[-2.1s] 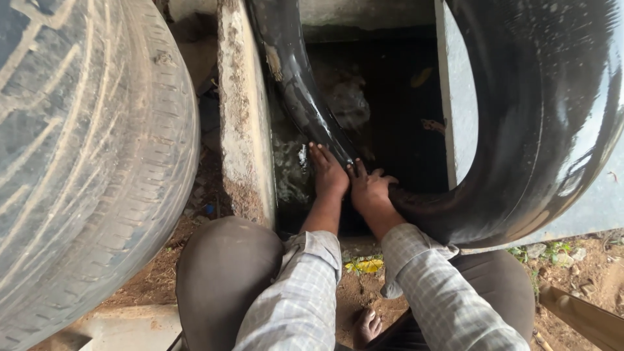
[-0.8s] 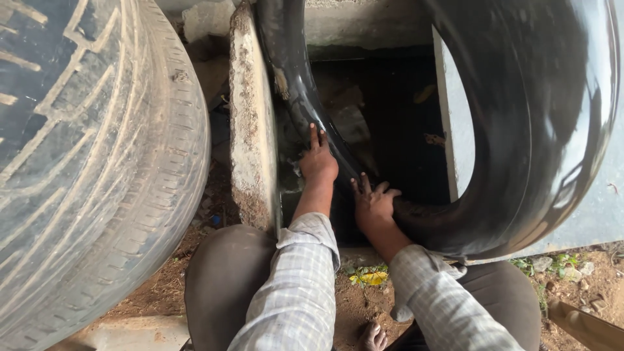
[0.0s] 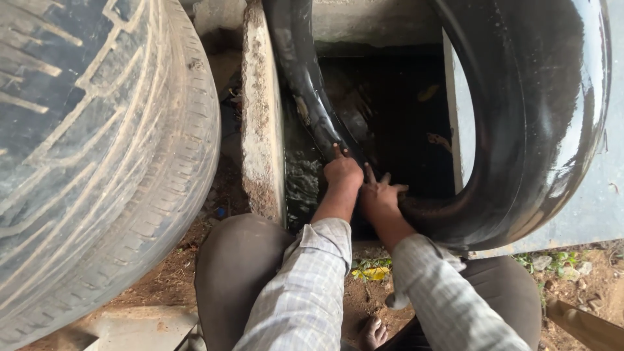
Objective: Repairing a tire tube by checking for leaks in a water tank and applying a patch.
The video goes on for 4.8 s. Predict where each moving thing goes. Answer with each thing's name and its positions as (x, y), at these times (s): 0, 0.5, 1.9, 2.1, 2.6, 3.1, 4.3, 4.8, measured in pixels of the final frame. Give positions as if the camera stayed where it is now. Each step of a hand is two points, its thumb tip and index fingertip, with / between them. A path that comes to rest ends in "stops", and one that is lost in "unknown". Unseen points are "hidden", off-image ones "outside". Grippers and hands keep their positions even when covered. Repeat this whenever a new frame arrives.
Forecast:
left hand: (349, 172)/(341, 145) (337, 152)/(333, 144) (356, 156)/(334, 132) (361, 165)/(337, 143) (375, 170)/(349, 157) (374, 162)/(362, 168) (346, 163)/(319, 177) (355, 161)/(323, 146)
right hand: (367, 202)/(364, 184) (364, 191)/(359, 166) (365, 200)/(362, 179) (375, 209)/(371, 189) (378, 212)/(386, 198) (371, 206)/(379, 190) (370, 209)/(359, 181) (373, 211)/(362, 183)

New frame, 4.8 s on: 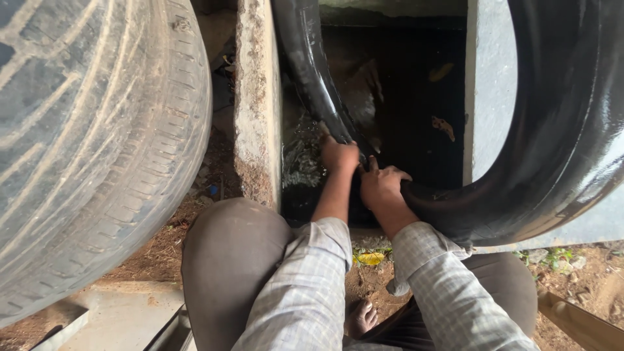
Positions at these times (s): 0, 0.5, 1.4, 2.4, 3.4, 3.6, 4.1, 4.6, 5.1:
black inflated rubber inner tube: (486, 208) (488, 210) (485, 210) (547, 212) (603, 262) (607, 261) (606, 259) (606, 256) (604, 254)
left hand: (356, 140)/(322, 122) (358, 137)/(321, 123) (359, 137)/(327, 124) (349, 123)/(327, 138) (444, 156)/(405, 141) (458, 165)/(402, 133) (472, 170)/(368, 120) (453, 161)/(389, 113) (456, 147)/(376, 106)
right hand: (371, 193)/(362, 164) (369, 184)/(366, 167) (369, 184)/(361, 162) (433, 224)/(414, 188) (453, 251)/(509, 174) (453, 248)/(509, 182) (448, 244)/(501, 180) stops

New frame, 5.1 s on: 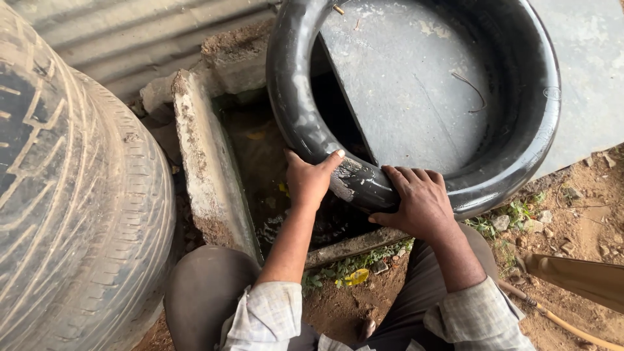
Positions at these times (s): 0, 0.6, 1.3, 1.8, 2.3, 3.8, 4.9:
black inflated rubber inner tube: (473, 190) (468, 190) (444, 190) (429, 183) (443, 192) (461, 189) (465, 190)
left hand: (344, 153)/(288, 146) (342, 153)/(279, 144) (326, 141)/(281, 123) (337, 148)/(278, 115) (325, 140)/(283, 117) (344, 169)/(322, 148) (348, 176)/(326, 152)
right hand: (372, 222)/(387, 164) (369, 221)/(384, 164) (311, 240)/(310, 230) (311, 211)/(313, 212) (316, 204)/(313, 216) (360, 201)/(383, 151) (361, 201)/(383, 152)

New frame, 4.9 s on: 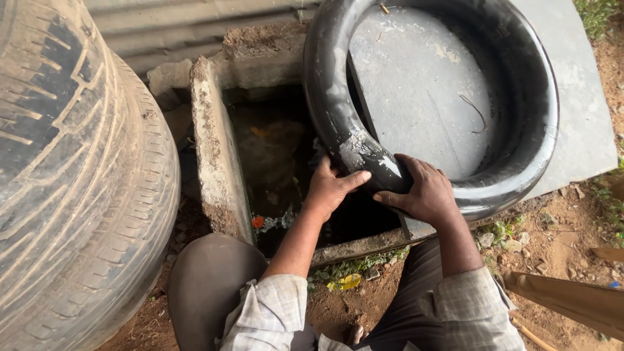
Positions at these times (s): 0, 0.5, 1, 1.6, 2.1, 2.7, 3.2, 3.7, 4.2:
left hand: (365, 174)/(342, 151) (345, 147)/(345, 149) (343, 147)/(347, 150) (344, 148)/(347, 150) (364, 159)/(344, 151) (352, 157)/(348, 152) (349, 154)/(349, 150) (353, 152)/(347, 149) (348, 145)/(340, 136)
right hand: (376, 199)/(399, 154) (353, 173)/(387, 138) (352, 170)/(385, 143) (356, 176)/(383, 139) (378, 183)/(383, 140) stops

